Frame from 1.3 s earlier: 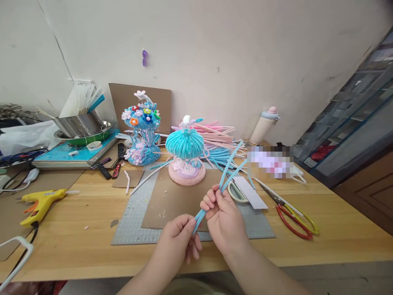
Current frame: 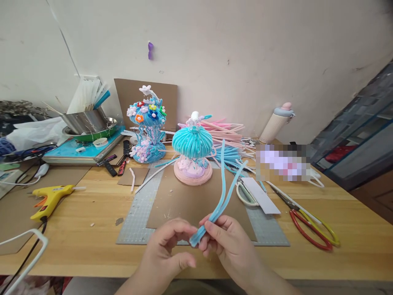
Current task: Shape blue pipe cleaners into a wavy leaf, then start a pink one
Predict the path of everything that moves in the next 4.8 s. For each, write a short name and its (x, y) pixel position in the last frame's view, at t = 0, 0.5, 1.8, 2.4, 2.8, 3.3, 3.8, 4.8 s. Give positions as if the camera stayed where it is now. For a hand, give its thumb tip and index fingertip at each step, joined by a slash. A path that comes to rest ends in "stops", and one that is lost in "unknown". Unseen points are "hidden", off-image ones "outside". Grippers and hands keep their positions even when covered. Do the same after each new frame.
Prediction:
pair of light blue pipe cleaners: (222, 203) (219, 208) (194, 276) (192, 273) (191, 269) (197, 257) (200, 271) (207, 272)
left hand: (198, 257)/(196, 233) (184, 229)/(189, 223) (180, 217)/(187, 229) (191, 222)/(192, 214) (196, 230)/(195, 231) (197, 229)/(194, 225) (194, 226)/(195, 218) (194, 227)/(197, 225)
right hand: (206, 222)/(199, 226) (207, 215)/(202, 215) (211, 219)/(207, 236) (200, 222)/(196, 238) (200, 224)/(203, 245) (199, 231)/(191, 238) (204, 222)/(203, 224) (195, 234)/(199, 238)

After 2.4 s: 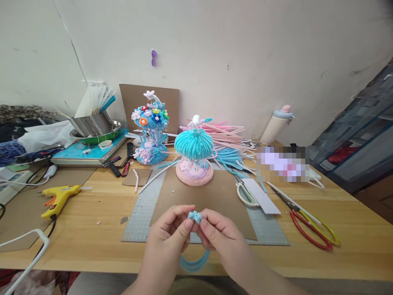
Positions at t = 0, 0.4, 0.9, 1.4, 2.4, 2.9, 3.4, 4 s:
pair of light blue pipe cleaners: (194, 265) (193, 261) (199, 251) (202, 264) (208, 265) (212, 272) (213, 264) (209, 247)
left hand: (193, 218)/(194, 212) (198, 225)/(197, 227) (199, 226)/(196, 222) (196, 223)/(197, 215) (196, 224)/(199, 222) (193, 222)/(196, 233) (193, 221)/(192, 227) (198, 229)/(199, 234)
right hand: (202, 218)/(198, 234) (202, 220)/(204, 240) (200, 228)/(193, 234) (206, 219)/(204, 221) (197, 230)/(201, 234) (197, 239)/(199, 241) (197, 231)/(198, 236) (197, 233)/(196, 242)

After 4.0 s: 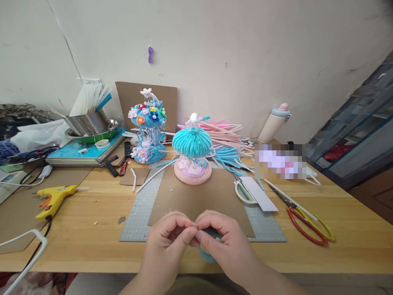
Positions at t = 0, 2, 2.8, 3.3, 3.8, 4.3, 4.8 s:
pair of light blue pipe cleaners: (208, 246) (168, 217) (189, 235) (195, 229) (195, 236) (187, 219) (188, 225)
single light blue pipe cleaner: hidden (271, 229) (226, 263) (197, 241) (222, 287) (195, 221) (193, 221)
left hand: (196, 228)/(197, 233) (149, 194)/(151, 195) (164, 203)/(166, 208) (169, 205)/(170, 208) (173, 201)/(173, 209) (164, 197)/(163, 202) (166, 199)/(164, 202)
right hand: (195, 232)/(194, 240) (282, 239)/(272, 237) (260, 269)/(255, 279) (225, 262)/(206, 219) (225, 278)/(219, 274) (213, 231)/(208, 230) (215, 229)/(202, 212)

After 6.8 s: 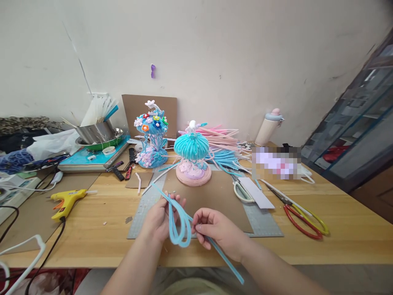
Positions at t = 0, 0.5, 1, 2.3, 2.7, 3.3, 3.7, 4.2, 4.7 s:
pair of light blue pipe cleaners: (179, 225) (168, 218) (165, 217) (197, 249) (198, 253) (199, 254) (188, 223) (171, 205) hidden
single light blue pipe cleaner: (200, 228) (186, 233) (184, 232) (198, 204) (196, 209) (197, 214) (190, 218) (198, 234) (198, 219)
left hand: (172, 196)/(170, 195) (165, 196)/(159, 194) (164, 196)/(158, 193) (193, 200)/(194, 206) (193, 202)/(196, 204) (194, 204)/(197, 207) (173, 192)/(176, 194) (158, 190)/(160, 184) unknown
right hand: (195, 228)/(195, 225) (208, 279)/(195, 261) (206, 275)/(190, 283) (201, 196)/(193, 195) (198, 202)/(189, 200) (195, 206)/(187, 204) (210, 225)/(202, 236) (233, 279)/outside (236, 231)/(232, 241)

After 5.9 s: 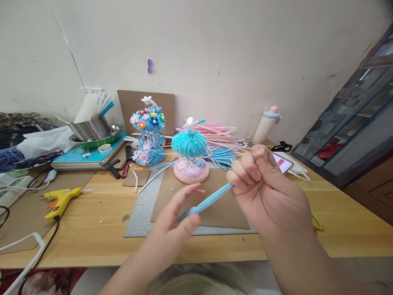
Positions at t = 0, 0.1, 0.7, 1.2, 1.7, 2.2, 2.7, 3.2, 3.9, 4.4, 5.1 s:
pair of light blue pipe cleaners: (185, 216) (190, 218) (189, 226) (196, 234) (205, 243) (177, 234) (153, 226) (168, 231) (188, 238) (198, 232) hidden
single light blue pipe cleaner: (216, 196) (215, 197) (221, 208) (240, 209) (214, 242) (204, 239) (252, 271) (256, 215) (210, 234) (212, 228) (209, 190)
left hand: (195, 210)/(196, 193) (208, 219)/(211, 208) (204, 223)/(202, 235) (205, 230)/(201, 247) (206, 245)/(205, 259) (206, 239)/(199, 257) (197, 248)/(203, 257) (206, 240)/(198, 257) (201, 234)/(205, 240) (204, 232)/(204, 237) (199, 225)/(201, 233)
right hand: (258, 151)/(262, 155) (257, 152)/(262, 156) (254, 169)/(256, 170) (222, 248)/(202, 237) (215, 242)/(219, 253) (217, 247)/(208, 243) (211, 246)/(216, 250) (216, 250)/(211, 250) (214, 231)/(208, 234) (212, 229)/(212, 230) (203, 221)/(201, 228)

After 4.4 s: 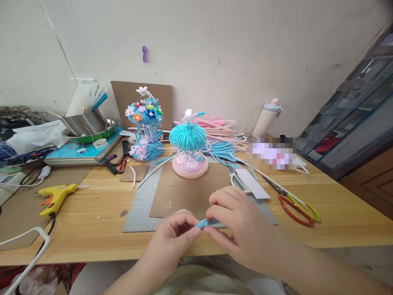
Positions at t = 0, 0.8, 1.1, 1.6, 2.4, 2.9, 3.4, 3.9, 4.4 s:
pair of light blue pipe cleaners: (198, 227) hidden hidden (179, 233) (181, 218) (180, 220) (182, 211) (189, 218) (188, 217)
single light blue pipe cleaner: (212, 223) (209, 184) (208, 176) (188, 170) (188, 169) (179, 177) (187, 189) (184, 195) (178, 211)
left hand: (204, 227)/(203, 232) (198, 220)/(200, 228) (197, 212)/(190, 216) (194, 188)/(193, 190) (194, 179)/(193, 179) (189, 181)/(188, 181) (179, 195)/(178, 199) (171, 188)/(172, 179) (197, 190)/(198, 192)
right hand: (212, 224)/(211, 225) (203, 216)/(200, 223) (199, 212)/(197, 214) (189, 204)/(188, 207) (190, 197)/(191, 200) (190, 195)/(189, 201) (199, 178)/(197, 182) (194, 191)/(195, 195) (196, 185)/(198, 190)

